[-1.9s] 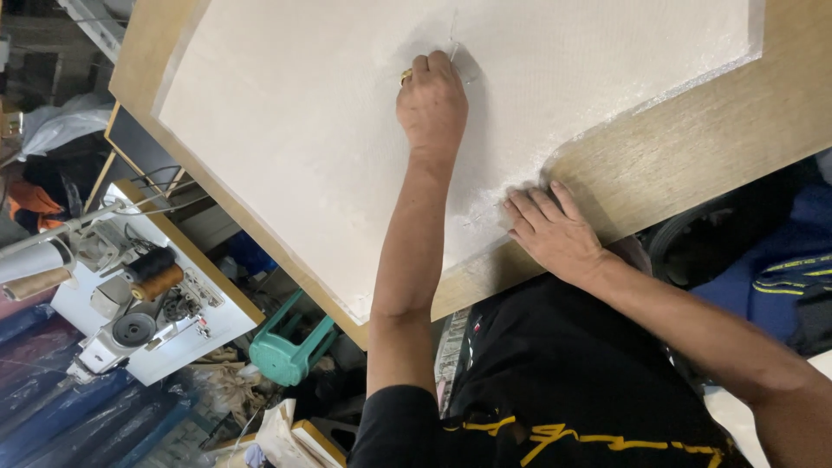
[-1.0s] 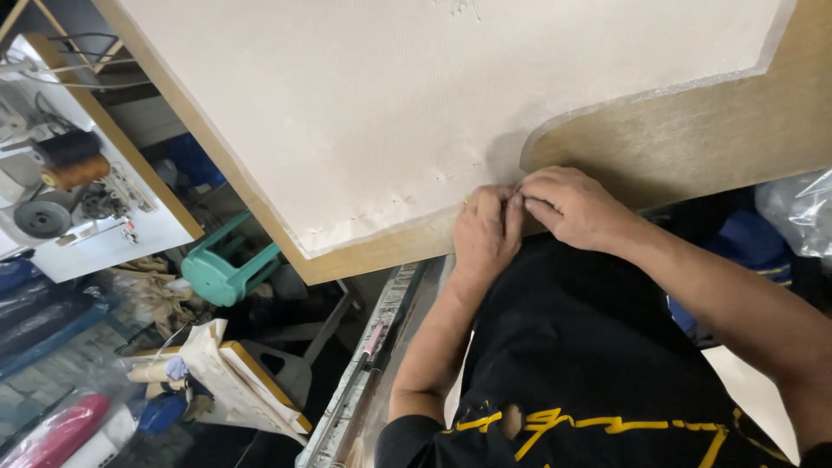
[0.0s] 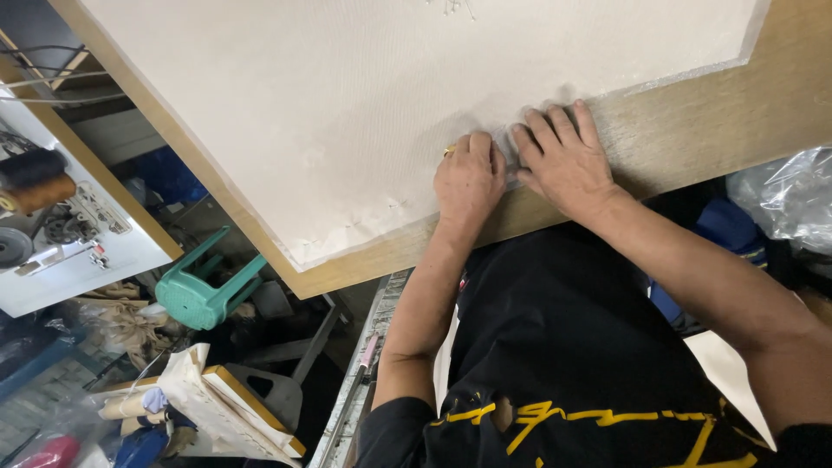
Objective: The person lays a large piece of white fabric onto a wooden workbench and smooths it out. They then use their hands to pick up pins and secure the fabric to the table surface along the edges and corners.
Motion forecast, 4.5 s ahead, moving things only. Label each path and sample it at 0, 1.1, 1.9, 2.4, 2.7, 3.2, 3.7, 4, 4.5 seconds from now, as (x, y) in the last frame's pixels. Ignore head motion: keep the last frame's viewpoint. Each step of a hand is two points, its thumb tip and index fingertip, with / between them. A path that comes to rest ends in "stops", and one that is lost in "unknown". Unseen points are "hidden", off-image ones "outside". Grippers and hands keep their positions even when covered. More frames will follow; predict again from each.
metal straight pin: (504, 153) (478, 163) stops
metal straight pin: hidden hidden hidden hidden (582, 99) (568, 97) (557, 95) (559, 82) (562, 85)
left hand: (492, 147)/(485, 149) (465, 105)/(462, 99) outside outside/(506, 4) (582, 86)/(588, 86) (531, 118)/(527, 116) (539, 96)/(537, 98) (535, 91)/(536, 97) (542, 91)/(543, 93)
right hand: (520, 169)/(515, 127) (508, 162)/(509, 126) (516, 161)/(520, 117) (570, 136)/(582, 100) (571, 121)/(566, 105) (588, 124)/(593, 106) (557, 129)/(573, 88) (559, 126)/(575, 86) (559, 123)/(576, 88)

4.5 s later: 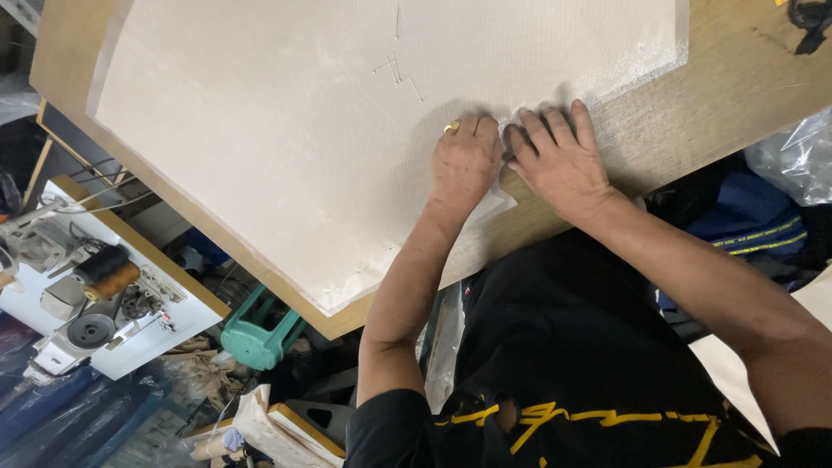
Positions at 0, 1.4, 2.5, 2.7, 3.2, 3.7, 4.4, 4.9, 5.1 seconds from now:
left hand: (486, 134)/(487, 136) (429, 104)/(424, 100) (531, 104)/(536, 103) (534, 105)/(537, 107) (537, 108)/(539, 109) (539, 101)/(544, 103) (386, 183)/(379, 174) outside outside
right hand: (509, 158)/(514, 127) (515, 161)/(516, 124) (571, 128)/(585, 87) (570, 127)/(585, 87) (571, 129)/(585, 89) (562, 134)/(572, 99) (573, 133)/(582, 88) outside outside

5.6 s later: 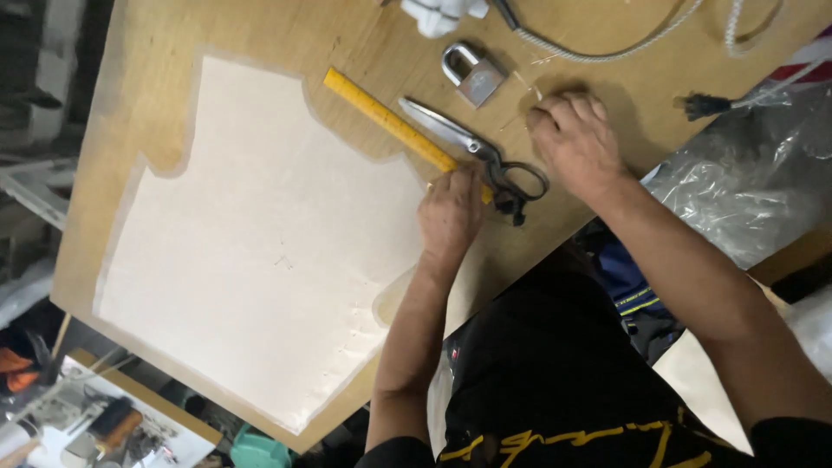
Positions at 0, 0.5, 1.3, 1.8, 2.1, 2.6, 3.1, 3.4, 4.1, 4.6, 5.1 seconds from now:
metal straight pin: (536, 95) hidden hidden hidden (388, 272) (392, 259) (393, 260) hidden hidden hidden hidden
left hand: (478, 173)/(473, 170) (473, 251)/(462, 233) (337, 306)/(333, 300) (341, 312)/(338, 306) (376, 283)/(373, 280) (377, 272)/(377, 271) (379, 268)/(384, 268) (338, 280)/(336, 274) (278, 276)/(276, 274) (389, 266)/(392, 273) (386, 264)/(393, 271)
right hand: (541, 126)/(533, 114) (500, 186)/(497, 183) (402, 284)/(386, 267) (387, 295)/(373, 274) (404, 285)/(395, 264) (402, 280)/(396, 260) (403, 277)/(397, 260) (396, 284)/(386, 265) (398, 287)/(389, 267) (422, 267)/(420, 246) (421, 265)/(420, 248)

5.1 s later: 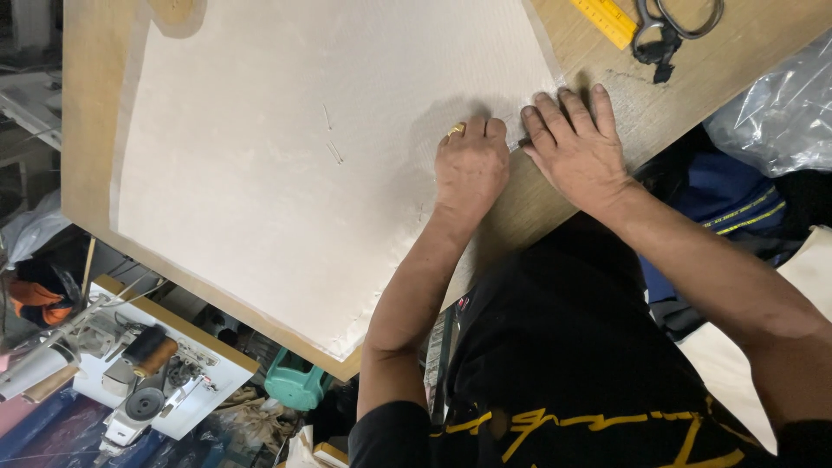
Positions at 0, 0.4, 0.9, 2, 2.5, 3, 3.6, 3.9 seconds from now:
large white fabric piece: (315, 110) (315, 110) (315, 110) (268, 178) (282, 183) stops
left hand: (480, 134)/(491, 144) (493, 127)/(498, 133) (496, 124)/(504, 129) (286, 256)/(270, 250) (286, 190)/(277, 176) (295, 174)/(298, 171) (469, 191)/(465, 198) (487, 183)/(482, 189)
right hand: (522, 141)/(528, 111) (521, 142)/(527, 111) (529, 141)/(535, 109) (463, 224)/(451, 194) (467, 211)/(453, 184) (466, 209)/(455, 179) (500, 173)/(480, 148) (498, 176)/(482, 150)

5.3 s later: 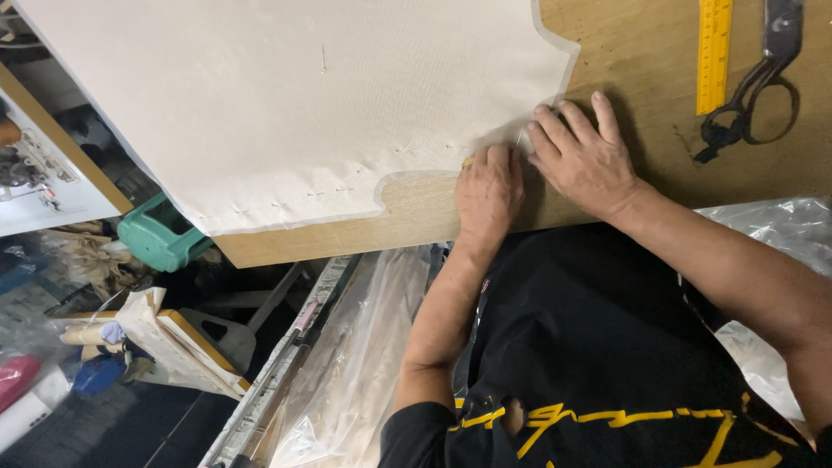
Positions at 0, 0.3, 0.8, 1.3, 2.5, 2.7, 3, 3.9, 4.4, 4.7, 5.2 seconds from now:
metal straight pin: hidden hidden hidden hidden hidden hidden hidden (528, 112) (530, 105) (539, 94) hidden
left hand: (516, 155)/(507, 163) (514, 163)/(504, 166) (515, 159)/(506, 164) (515, 158)/(506, 164) (347, 122)/(339, 113) (321, 89)/(312, 81) (317, 76)/(320, 84) (529, 121)/(521, 132) (528, 118)/(522, 122) (536, 109)/(530, 110) (366, 91)/(361, 80)
right hand: (528, 152)/(530, 124) (526, 160)/(525, 136) (525, 160)/(527, 138) (525, 160)/(527, 139) (512, 172)/(511, 143) (512, 170)/(511, 142) (515, 166)/(515, 137) (550, 115)/(552, 87) (551, 115)/(553, 83) (553, 111)/(554, 82) (538, 135)/(532, 96)

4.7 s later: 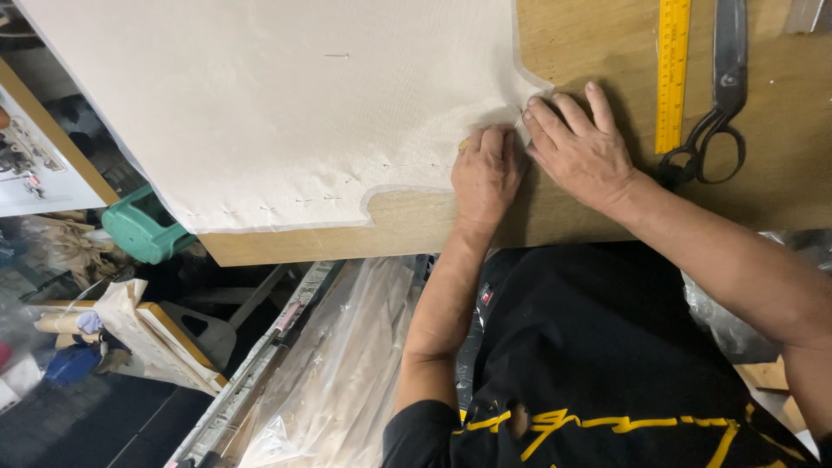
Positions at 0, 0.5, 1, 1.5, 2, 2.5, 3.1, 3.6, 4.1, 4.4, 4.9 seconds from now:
metal straight pin: (338, 56) (338, 56) (346, 58) (505, 165) (494, 100) (494, 92) (498, 88) stops
metal straight pin: hidden hidden hidden hidden hidden hidden hidden hidden (829, 77) (744, 116) (532, 88)
left hand: (510, 137)/(506, 137) (354, 107)/(349, 97) (352, 76)/(354, 78) (509, 173)/(508, 169) (492, 115)/(488, 121) (493, 109)/(494, 112) (503, 108)/(499, 100) (639, 111)/(648, 87) (723, 144)/(728, 130) (725, 147)/(726, 126) (523, 100)/(518, 94)
right hand: (526, 139)/(526, 113) (510, 160)/(506, 125) (505, 158)/(506, 124) (517, 172)/(515, 168) (519, 101)/(503, 66) (511, 100)/(497, 65) (514, 96)/(506, 66) (706, 100)/(719, 87) outside (761, 121)/(755, 120) (549, 92)/(536, 83)

